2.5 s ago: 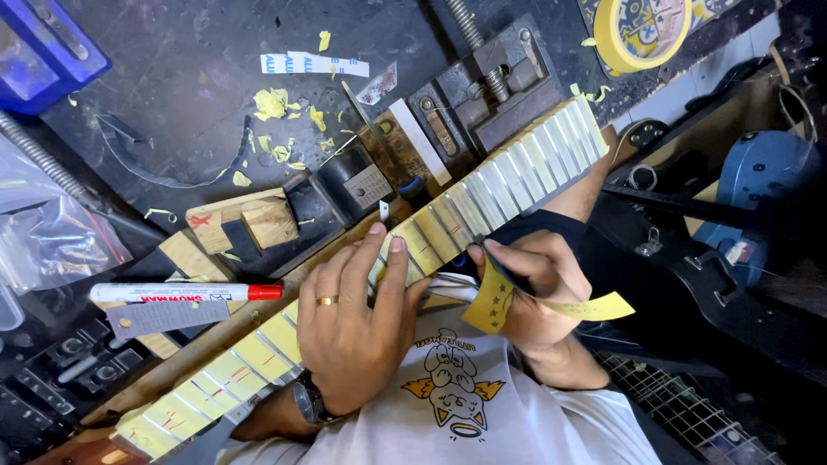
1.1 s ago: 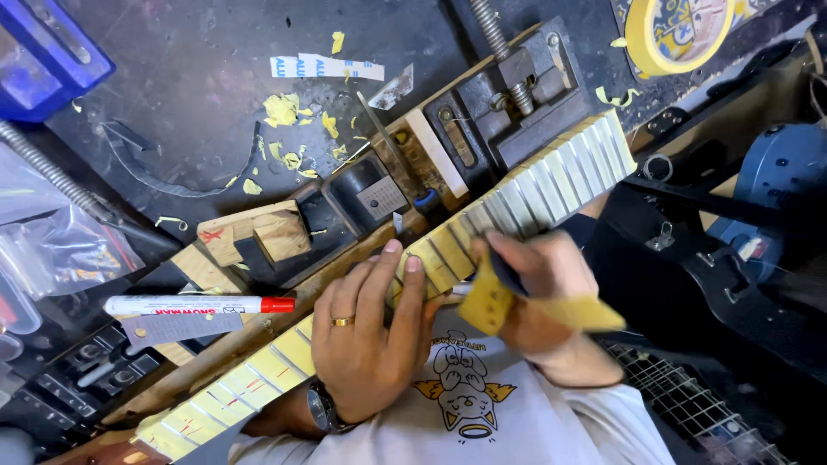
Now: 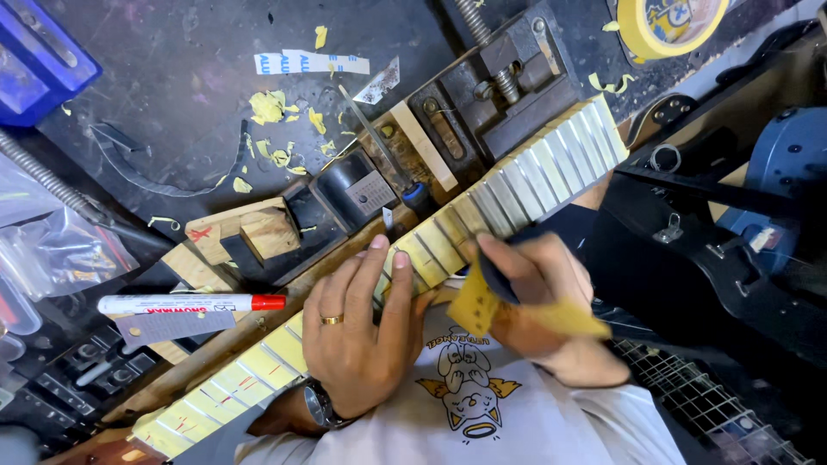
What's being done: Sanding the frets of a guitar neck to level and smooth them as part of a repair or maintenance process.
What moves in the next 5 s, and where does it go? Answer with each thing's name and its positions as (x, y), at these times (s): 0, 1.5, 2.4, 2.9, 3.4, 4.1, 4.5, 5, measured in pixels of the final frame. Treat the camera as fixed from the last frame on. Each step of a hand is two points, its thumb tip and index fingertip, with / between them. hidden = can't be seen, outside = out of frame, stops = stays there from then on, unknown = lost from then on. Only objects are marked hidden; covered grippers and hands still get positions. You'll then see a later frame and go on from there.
yellow-backed sandpaper strip: (496, 300) (513, 272) (665, 332) (634, 230) hidden hidden hidden (521, 184)
left hand: (429, 298)/(405, 258) (438, 307)/(408, 264) (438, 302)/(418, 284) (436, 304)/(413, 280) (438, 297)/(412, 278) (440, 293)/(412, 271) (440, 293)/(413, 274) (433, 297)/(411, 283)
right hand: (467, 268)/(482, 239) (476, 267)/(480, 232) (595, 314)/(608, 314) (574, 223)/(589, 241) (496, 176)/(501, 185) (485, 171)/(487, 179) (477, 171)/(477, 173) (484, 199)/(486, 200)

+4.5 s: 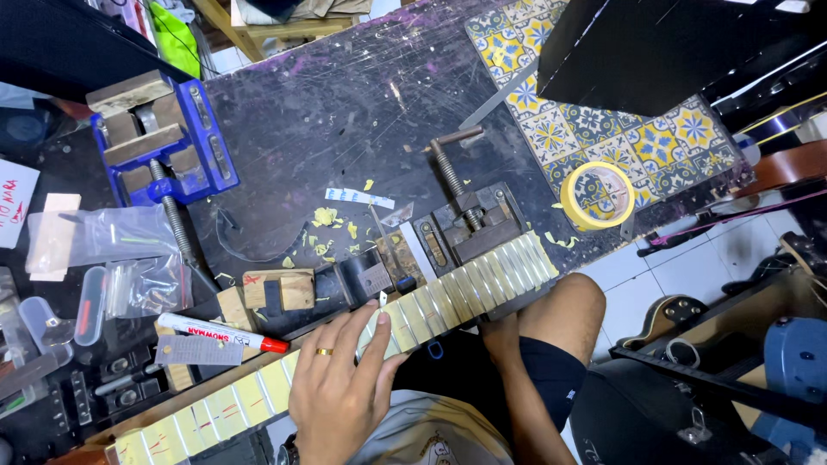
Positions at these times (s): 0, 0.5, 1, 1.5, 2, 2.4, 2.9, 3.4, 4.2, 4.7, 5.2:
yellow-backed sandpaper strip: hidden (506, 320) (503, 322) (502, 323) (510, 342) (518, 361) (530, 392) (463, 441) (419, 444) (431, 443) (437, 451)
left hand: (406, 350)/(387, 323) (400, 351)/(383, 327) (402, 352)/(383, 326) (404, 353)/(384, 324) (407, 336)/(386, 307) (406, 348)/(389, 311) (408, 357)/(392, 313) (366, 428)/(379, 395) (354, 441)/(367, 424) (377, 450)/(376, 427) (377, 450)/(381, 420)
right hand: (473, 309)/(473, 310) (475, 329)/(476, 330) (480, 321)/(482, 323) (479, 321)/(479, 319) (479, 327)/(478, 319) (462, 322)/(466, 312) (488, 377)/(487, 375) (418, 420)/(419, 399) (377, 442)/(388, 418) (379, 441)/(391, 428) (390, 421)/(393, 422)

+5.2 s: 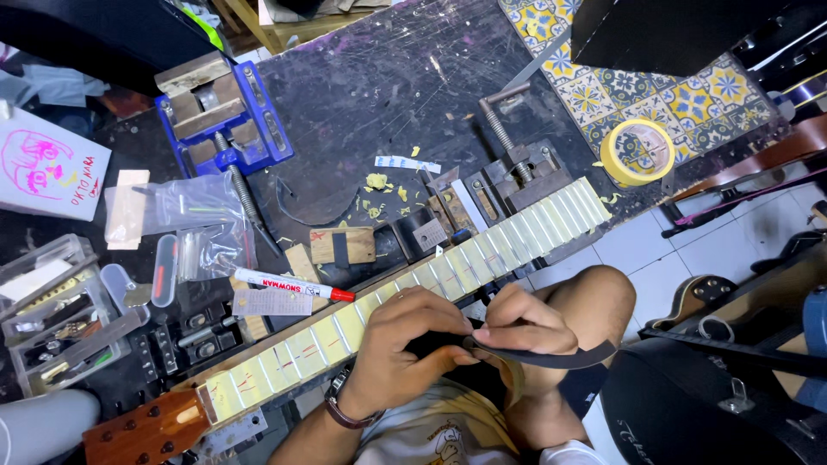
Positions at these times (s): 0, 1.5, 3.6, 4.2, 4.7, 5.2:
yellow-backed sandpaper strip: (523, 357) (497, 353) (495, 327) (488, 325) (486, 329) (491, 333)
left hand: (470, 353)/(468, 332) (467, 333)/(462, 324) (478, 329)/(466, 323) (469, 329)/(461, 321) (457, 327)/(454, 321) (462, 362)/(468, 345)

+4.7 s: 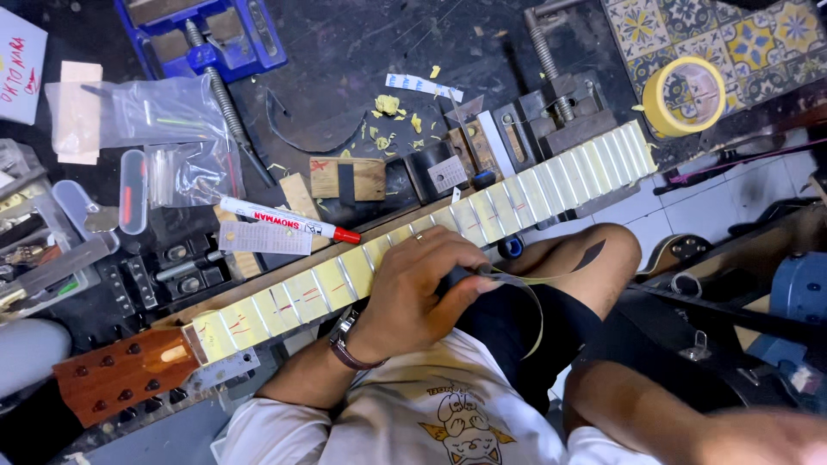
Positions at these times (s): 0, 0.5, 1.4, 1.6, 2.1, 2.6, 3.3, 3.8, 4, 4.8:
yellow-backed sandpaper strip: (523, 280) (528, 284) (564, 308) (562, 321) (559, 344) (547, 359) (548, 330) (554, 272) (552, 266) (512, 196)
left hand: (489, 275)/(485, 269) (495, 315)/(500, 296) (516, 322)/(522, 307) (513, 324)/(517, 311) (524, 330)/(522, 319) (505, 327)/(508, 330) (476, 312)/(476, 310) (449, 244)/(435, 225) (449, 244)/(435, 224) (450, 238)/(436, 216)
right hand: outside/(729, 406) (554, 377)/(508, 319) (594, 403)/(557, 334) (558, 330)/(535, 314) (512, 334)/(526, 318) (529, 336)/(514, 325) (525, 308)/(511, 297) (517, 245)/(539, 233) (517, 235)/(531, 230) (491, 189)/(498, 173)

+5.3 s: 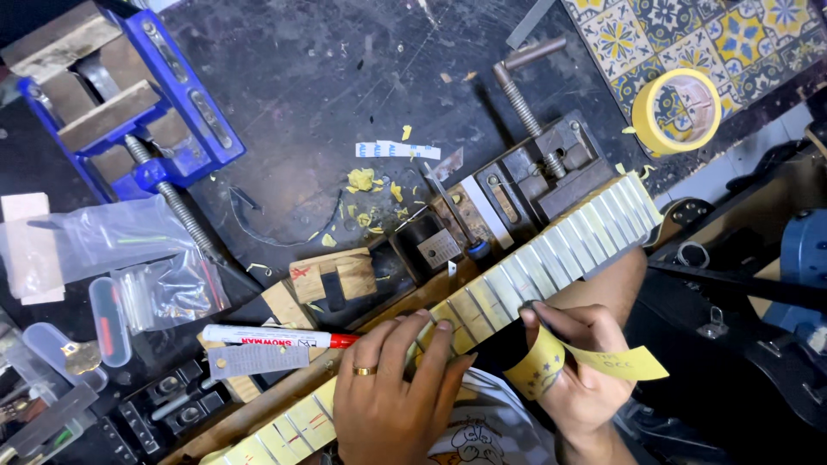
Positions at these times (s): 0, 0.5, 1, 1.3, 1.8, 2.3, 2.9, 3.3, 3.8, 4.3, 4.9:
yellow-backed sandpaper strip: (562, 353) (563, 349) (561, 348) (562, 349) (564, 351) (562, 348) (562, 351) (562, 355) (532, 301) (557, 358) (558, 363)
right hand: (528, 318)/(537, 307) (526, 314)/(537, 307) (523, 309)/(535, 306) (532, 310)/(536, 311) (528, 305)/(537, 304) (528, 305)/(536, 305) (531, 307)/(536, 310) (528, 308)/(538, 313) (498, 269)/(509, 260) (523, 315)/(538, 297) (532, 319)/(539, 302)

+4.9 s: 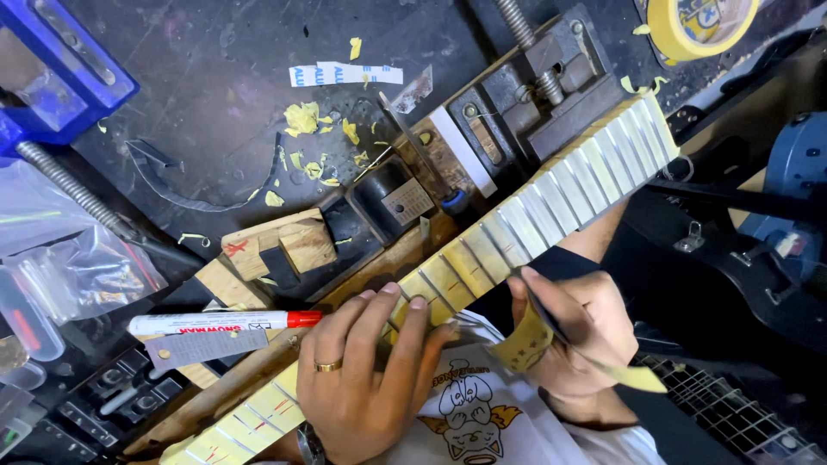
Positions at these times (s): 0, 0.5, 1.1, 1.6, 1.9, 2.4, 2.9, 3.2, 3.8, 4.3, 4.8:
yellow-backed sandpaper strip: (543, 336) (545, 329) (544, 335) (542, 332) (488, 258) (491, 271) (506, 287) (540, 336) (554, 330) (564, 352) (546, 327)
left hand: (450, 328)/(421, 303) (452, 329)/(424, 304) (453, 329)/(425, 305) (455, 328)/(423, 306) (452, 328)/(425, 307) (450, 331)/(423, 306) (450, 322)/(423, 305) (453, 325)/(424, 304) (446, 345)/(416, 314) (437, 354)/(409, 313) (431, 338)/(408, 307)
right hand: (514, 286)/(522, 268) (500, 293)/(519, 254) (511, 288)/(520, 266) (506, 281)/(519, 260) (480, 234)/(480, 213) (486, 244)/(486, 219) (490, 261)/(494, 232) (508, 283)/(519, 262) (510, 284)/(516, 276) (513, 314)/(540, 299) (504, 279)/(517, 269)

